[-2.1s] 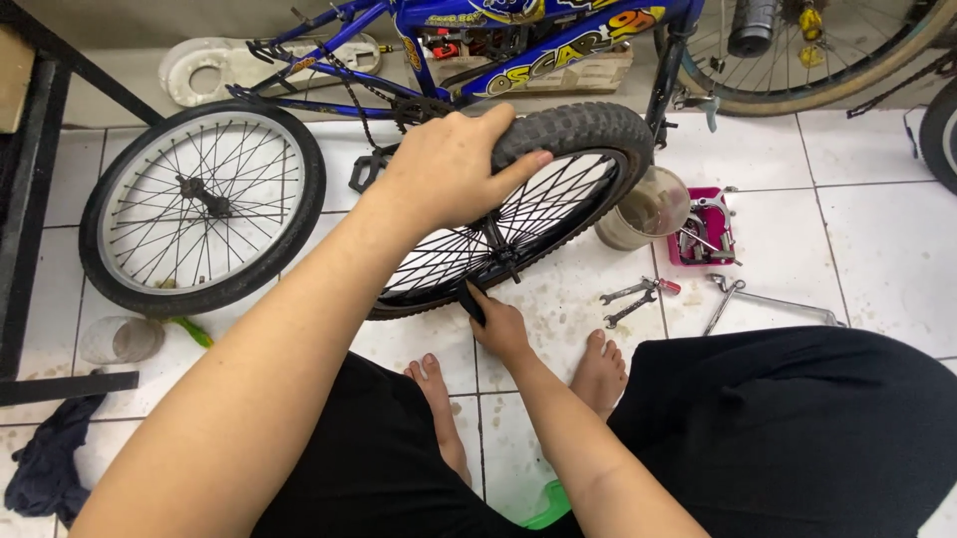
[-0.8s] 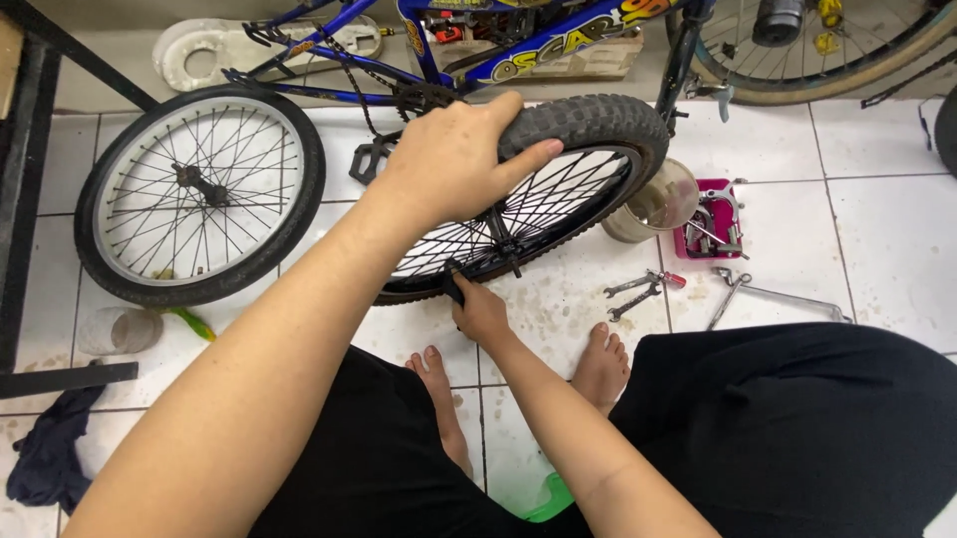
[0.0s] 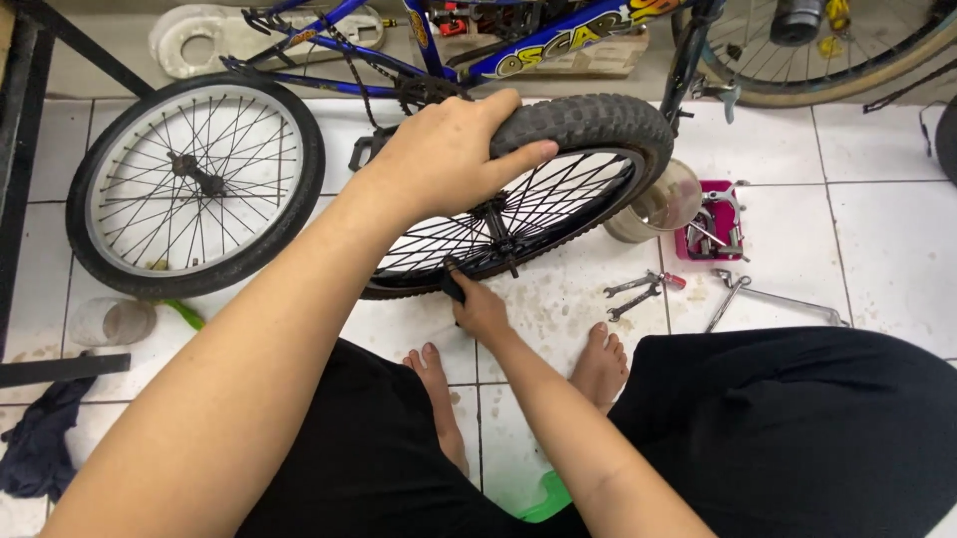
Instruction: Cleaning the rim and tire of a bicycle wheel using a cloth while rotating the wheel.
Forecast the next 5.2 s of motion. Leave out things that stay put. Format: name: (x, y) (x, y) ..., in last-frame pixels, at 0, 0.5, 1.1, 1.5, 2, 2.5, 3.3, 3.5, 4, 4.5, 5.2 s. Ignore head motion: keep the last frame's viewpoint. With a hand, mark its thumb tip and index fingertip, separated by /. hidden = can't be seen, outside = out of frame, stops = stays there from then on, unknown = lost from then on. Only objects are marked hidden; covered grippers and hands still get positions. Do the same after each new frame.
black-rimmed bicycle wheel with knobby tire: (504, 202) (507, 202) (503, 209) (512, 215) (513, 215) (512, 207) (492, 209) (476, 207) (478, 209) (494, 223) (507, 231)
small black cleaning cloth: (452, 284) (455, 295) (465, 296) (448, 283) (474, 290) (466, 290) (473, 287) (506, 310) (587, 183) (533, 192) (511, 211)
left hand: (549, 148)/(501, 135) (555, 150)/(508, 139) (548, 149)/(499, 144) (556, 157)/(503, 145) (555, 156)/(507, 148) (562, 146)/(514, 119) (527, 130)/(483, 90) (495, 111)/(462, 88) (474, 149)/(446, 95) (513, 140)/(488, 106) (543, 132)/(521, 111)
right hand: (458, 304)/(455, 275) (461, 320)/(458, 269) (473, 321)/(460, 278) (453, 302)/(451, 265) (476, 314)/(478, 269) (465, 291)/(464, 274) (479, 306)/(473, 277) (500, 299)/(492, 292) (598, 174)/(582, 160) (503, 168)/(525, 171) (510, 182)/(504, 200)

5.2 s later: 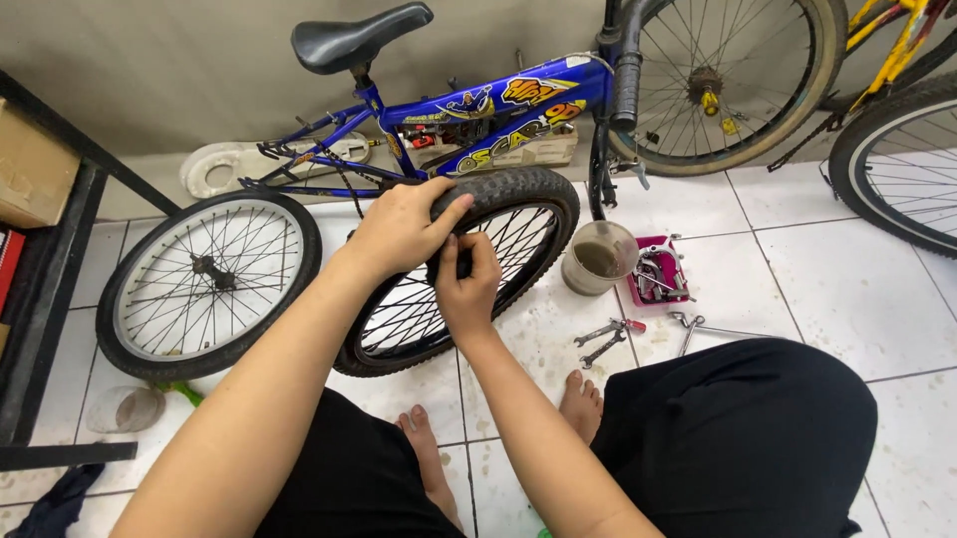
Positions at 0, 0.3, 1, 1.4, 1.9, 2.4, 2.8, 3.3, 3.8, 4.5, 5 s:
black-rimmed bicycle wheel with knobby tire: (453, 275) (455, 274) (459, 277) (470, 283) (471, 284) (468, 281) (483, 288) (463, 277) (444, 255) (451, 257) (454, 258)
small black cleaning cloth: (455, 260) (546, 227) (507, 242) (521, 250) (553, 236) (498, 253) (566, 239) (527, 229) (468, 215) (471, 210) (536, 225)
left hand: (467, 200)/(455, 189) (470, 206)/(460, 197) (487, 205)/(477, 199) (503, 214)/(491, 206) (503, 218)/(493, 206) (485, 211)/(474, 199) (504, 265)/(495, 215) (479, 244)/(465, 200) (434, 205)/(420, 175) (443, 205)/(422, 173) (448, 206)/(428, 176)
right hand: (451, 238)/(449, 252) (564, 204)/(550, 220) (522, 216)/(507, 240) (536, 227)/(518, 251) (566, 207)/(551, 229) (506, 224)/(487, 253) (592, 209)/(564, 225) (519, 223)/(520, 218) (453, 222)/(462, 193) (460, 230)/(468, 195) (527, 241)/(544, 215)

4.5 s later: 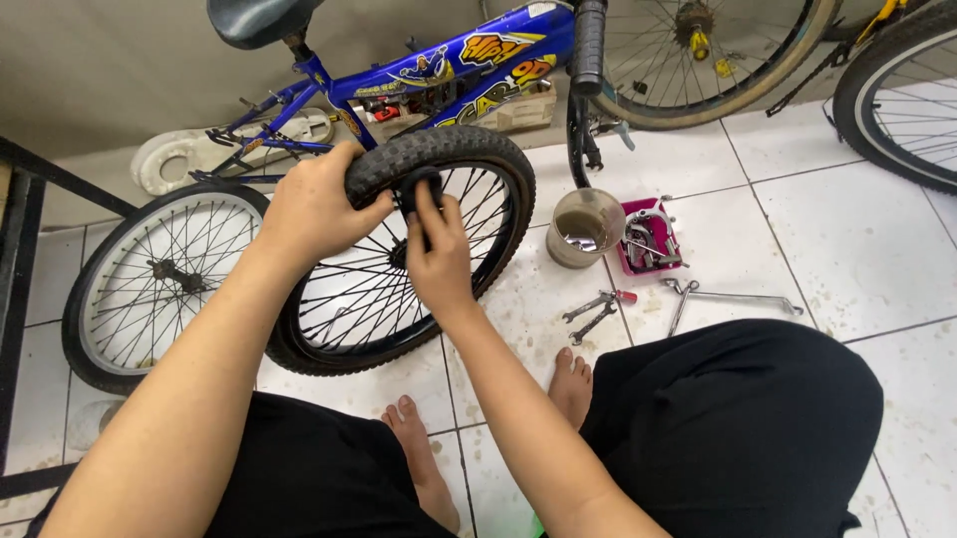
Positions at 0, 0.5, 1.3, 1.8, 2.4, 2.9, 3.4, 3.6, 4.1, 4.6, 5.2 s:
black-rimmed bicycle wheel with knobby tire: (402, 251) (405, 252) (403, 252) (405, 253) (396, 255) (392, 253) (384, 255) (381, 253) (376, 253) (364, 256) (373, 255)
small black cleaning cloth: (420, 197) (504, 204) (512, 215) (481, 200) (510, 221) (503, 213) (483, 280) (475, 298) (421, 360) (384, 377) (394, 343)
right hand: (411, 220)/(415, 181) (495, 222)/(511, 192) (508, 231)/(520, 205) (462, 218)/(486, 184) (505, 230)/(520, 201) (496, 227)/(513, 200) (479, 284)/(492, 261) (469, 297)/(476, 283) (419, 340)/(428, 332) (382, 347)/(390, 333) (404, 357)/(393, 326)

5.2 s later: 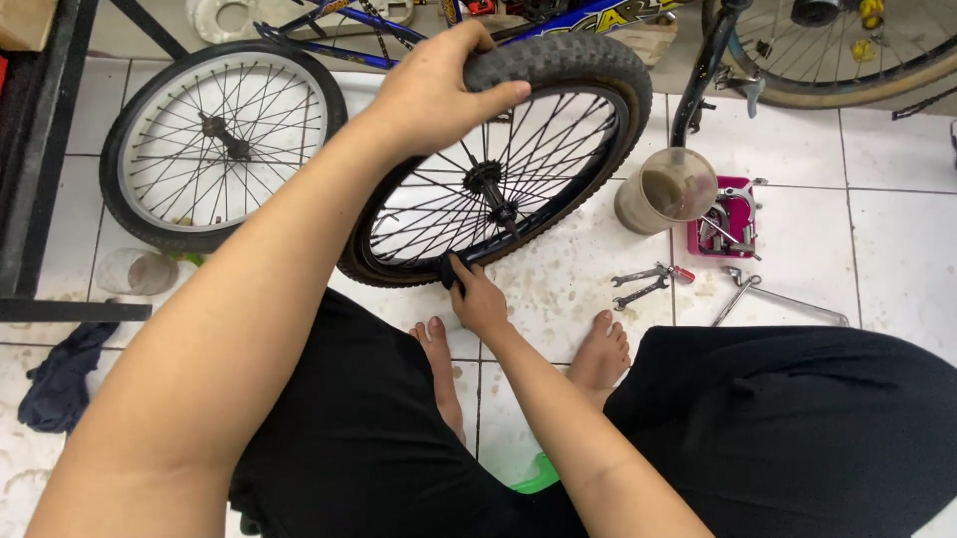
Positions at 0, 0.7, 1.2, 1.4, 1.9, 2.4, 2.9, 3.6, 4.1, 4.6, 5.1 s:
black-rimmed bicycle wheel with knobby tire: (489, 170) (503, 173) (500, 171) (505, 172) (500, 173) (499, 174) (508, 167) (516, 171) (511, 171) stops
small black cleaning cloth: (450, 272) (451, 271) (455, 280) (452, 273) (461, 280) (473, 296) (463, 277) (467, 281) (478, 286) (472, 271) (492, 278)
left hand: (518, 91)/(486, 60) (545, 109)/(515, 73) (534, 100)/(505, 67) (545, 109)/(515, 74) (535, 108)/(511, 65) (532, 105)/(511, 59) (549, 104)/(534, 49) (551, 115)/(536, 56) (537, 109)/(527, 44) (543, 110)/(538, 45) (550, 127)/(531, 41)
right hand: (457, 288)/(452, 254) (453, 282)/(452, 256) (463, 297)/(457, 260) (456, 280)/(454, 248) (468, 289)/(457, 255) (485, 300)/(477, 269) (469, 278)/(467, 244) (473, 288)/(469, 253) (485, 297)/(482, 260) (478, 266)/(480, 240) (499, 286)/(500, 248)

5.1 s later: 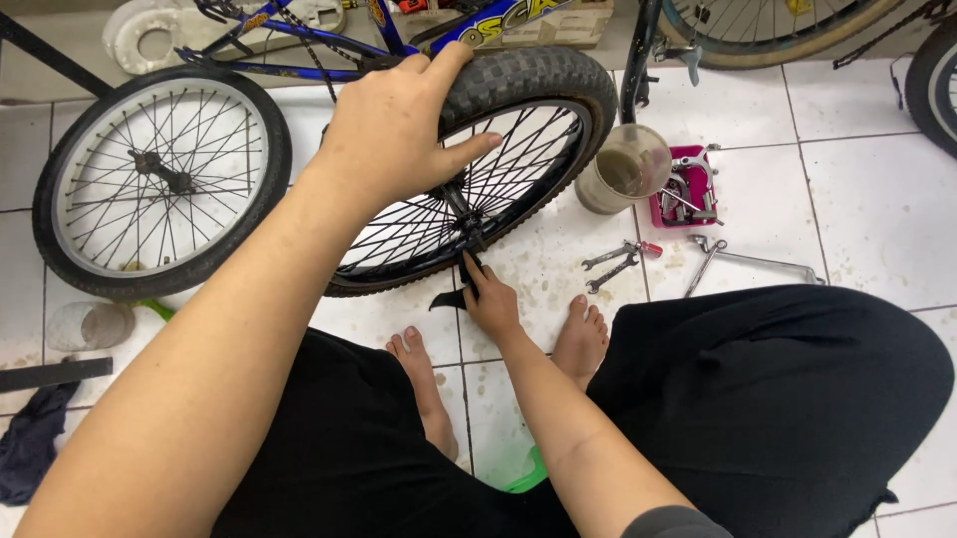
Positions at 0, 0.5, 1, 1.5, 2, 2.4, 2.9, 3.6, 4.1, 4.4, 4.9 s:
black-rimmed bicycle wheel with knobby tire: (456, 179) (462, 184) (464, 181) (463, 183) (450, 180) (460, 185) (441, 171) (418, 156) (433, 193) (446, 197) (442, 198)
small black cleaning cloth: (462, 282) (461, 272) (456, 269) (468, 275) (473, 274) (465, 267) (482, 269) (493, 272) (543, 148) (541, 126) (470, 151)
left hand: (494, 133)/(461, 46) (504, 149)/(475, 60) (504, 144)/(478, 57) (486, 137)/(473, 50) (467, 130)/(457, 48) (485, 160)/(482, 67) (406, 108)/(421, 30) (360, 39)/(353, 18) (434, 120)/(418, 58) (465, 125)/(451, 70) (447, 118)/(436, 68)
right hand: (470, 289)/(466, 251) (466, 279)/(459, 242) (456, 265)/(456, 238) (475, 269)/(479, 265) (480, 277)/(481, 251) (468, 260)/(470, 255) (490, 274)/(488, 235) (501, 274)/(504, 249) (546, 140)/(566, 117) (519, 127)/(539, 101) (453, 164)/(456, 145)

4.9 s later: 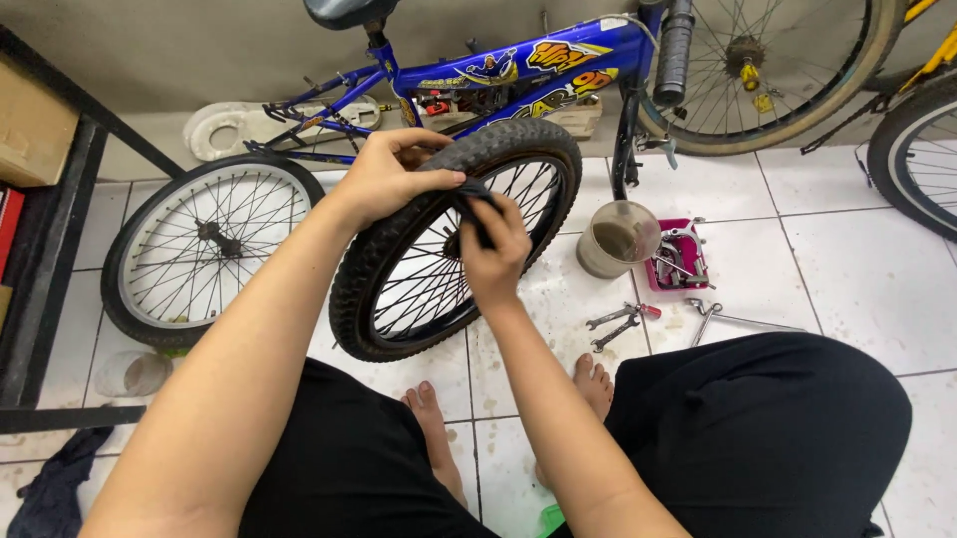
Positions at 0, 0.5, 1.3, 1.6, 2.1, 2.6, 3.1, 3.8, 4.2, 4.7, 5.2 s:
black-rimmed bicycle wheel with knobby tire: (455, 244) (452, 238) (451, 240) (447, 234) (446, 233) (441, 228) (442, 228) (451, 228) stops
small black cleaning cloth: (477, 206) (434, 250) (379, 347) (393, 351) (399, 342) (404, 338) (455, 342) (447, 336) (454, 337) (479, 322) (469, 321)
left hand: (459, 181)/(451, 146) (458, 180)/(454, 149) (459, 185)/(447, 149) (439, 184)/(431, 141) (440, 180)/(429, 133) (431, 174)/(421, 126) (415, 181)/(410, 122) (440, 183)/(423, 126) (416, 179)/(413, 116) (419, 180)/(427, 108) (426, 185)/(432, 114)
right hand: (464, 217)/(466, 202) (417, 248)/(428, 243) (371, 348)/(372, 341) (385, 353)/(385, 343) (394, 340)/(395, 336) (398, 337)/(399, 331) (461, 323)/(464, 308) (444, 327)/(447, 304) (453, 327)/(452, 308) (482, 314)/(487, 296) (469, 317)/(472, 299)

